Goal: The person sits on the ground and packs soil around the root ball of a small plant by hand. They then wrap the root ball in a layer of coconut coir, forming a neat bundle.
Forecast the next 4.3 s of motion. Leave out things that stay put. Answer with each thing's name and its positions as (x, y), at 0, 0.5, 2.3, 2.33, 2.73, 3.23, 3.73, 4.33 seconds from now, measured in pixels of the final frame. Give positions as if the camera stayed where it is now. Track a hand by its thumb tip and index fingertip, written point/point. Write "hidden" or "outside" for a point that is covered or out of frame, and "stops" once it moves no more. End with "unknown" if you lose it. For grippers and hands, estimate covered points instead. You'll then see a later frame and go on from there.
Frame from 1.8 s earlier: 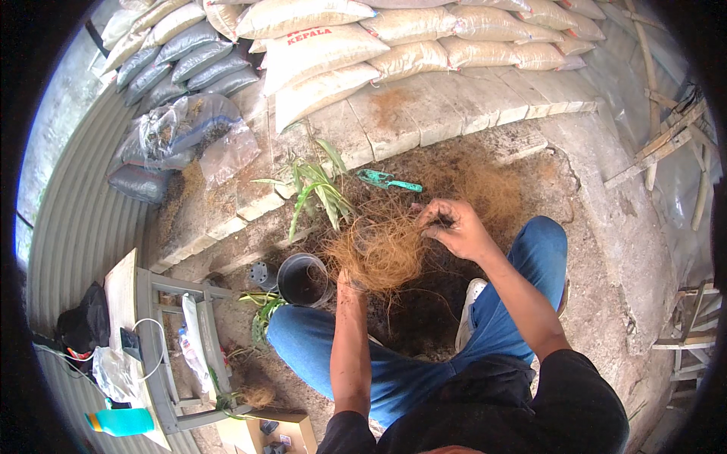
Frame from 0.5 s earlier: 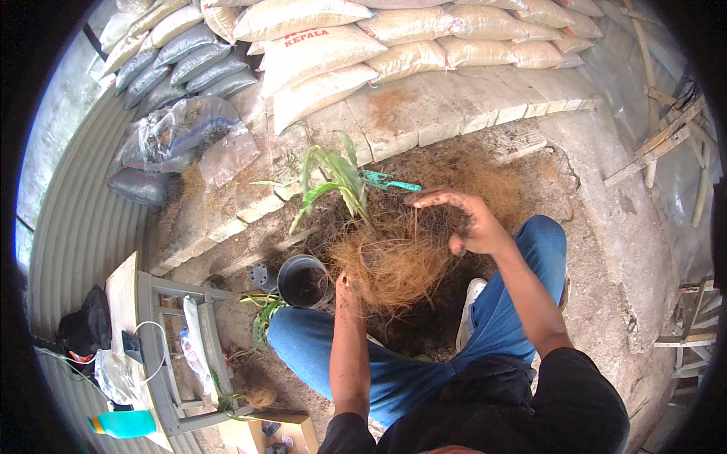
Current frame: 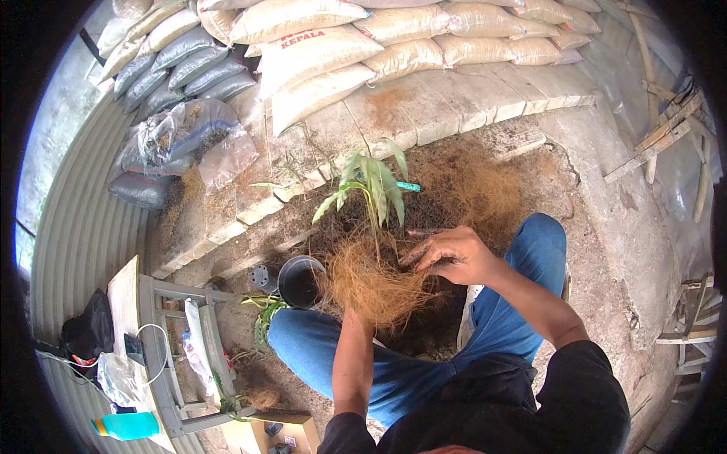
small plant with coir-wrapped root ball: (373, 279) (372, 273) (410, 249) (413, 251) (400, 247) (394, 231) (398, 251) (398, 256)
left hand: (378, 249)/(384, 236) (366, 254)/(366, 238) (430, 269)/(425, 239) (429, 269)/(424, 240) (406, 246)/(401, 229) (406, 241)/(397, 223) (394, 233)/(399, 222) (366, 225)/(382, 223)
right hand: (426, 278)/(422, 270) (465, 234)/(450, 180) (405, 246)/(422, 225) (404, 248)/(422, 227) (401, 220)/(395, 192) (404, 262)/(407, 209) (404, 274)/(405, 223) (414, 229)/(406, 240)

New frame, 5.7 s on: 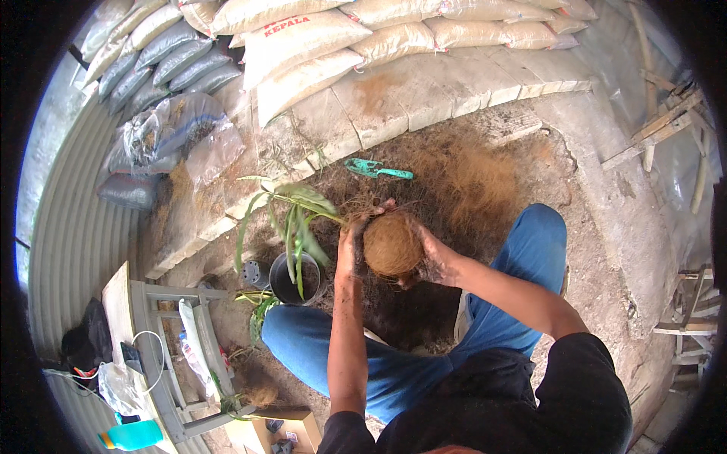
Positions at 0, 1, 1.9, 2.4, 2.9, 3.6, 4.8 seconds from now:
small plant with coir-wrapped root ball: (390, 243) (395, 239) (389, 237) (390, 234) (376, 237) (392, 232) (379, 235)
left hand: (362, 215)/(379, 209) (355, 214)/(369, 211) (355, 213)/(370, 216) (352, 210)/(368, 213) (339, 213)/(353, 218) (359, 209)/(353, 215) (338, 210)/(349, 216)
right hand: (410, 222)/(390, 234) (416, 212)/(388, 225) (401, 227)/(395, 238) (396, 259)/(392, 207) (391, 256)/(408, 194) (415, 209)/(389, 218) (408, 212)/(381, 211)

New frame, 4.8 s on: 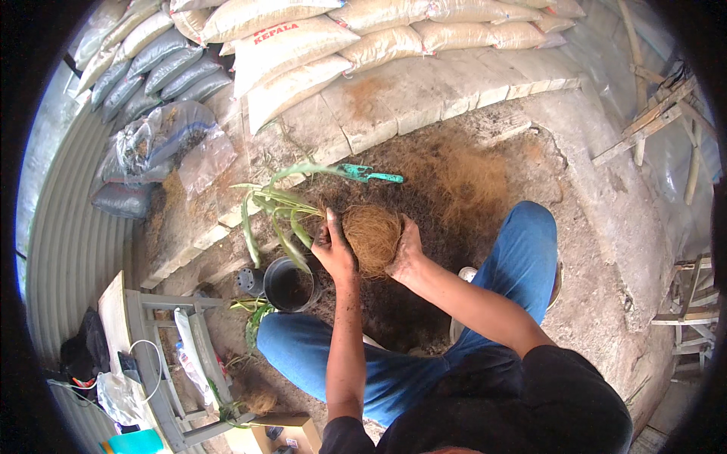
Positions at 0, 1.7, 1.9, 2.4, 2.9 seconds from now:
small plant with coir-wrapped root ball: (370, 237) (225, 301) (249, 340) (254, 365) (259, 373)
left hand: (329, 213)/(340, 219) (200, 298)/(208, 296) (226, 333)/(231, 334) (242, 362)/(242, 368) (246, 363)/(245, 373)
right hand: (399, 213)/(371, 213) (419, 238)/(422, 223) (428, 240)/(432, 224) (425, 254)/(427, 238) (426, 262)/(429, 246)

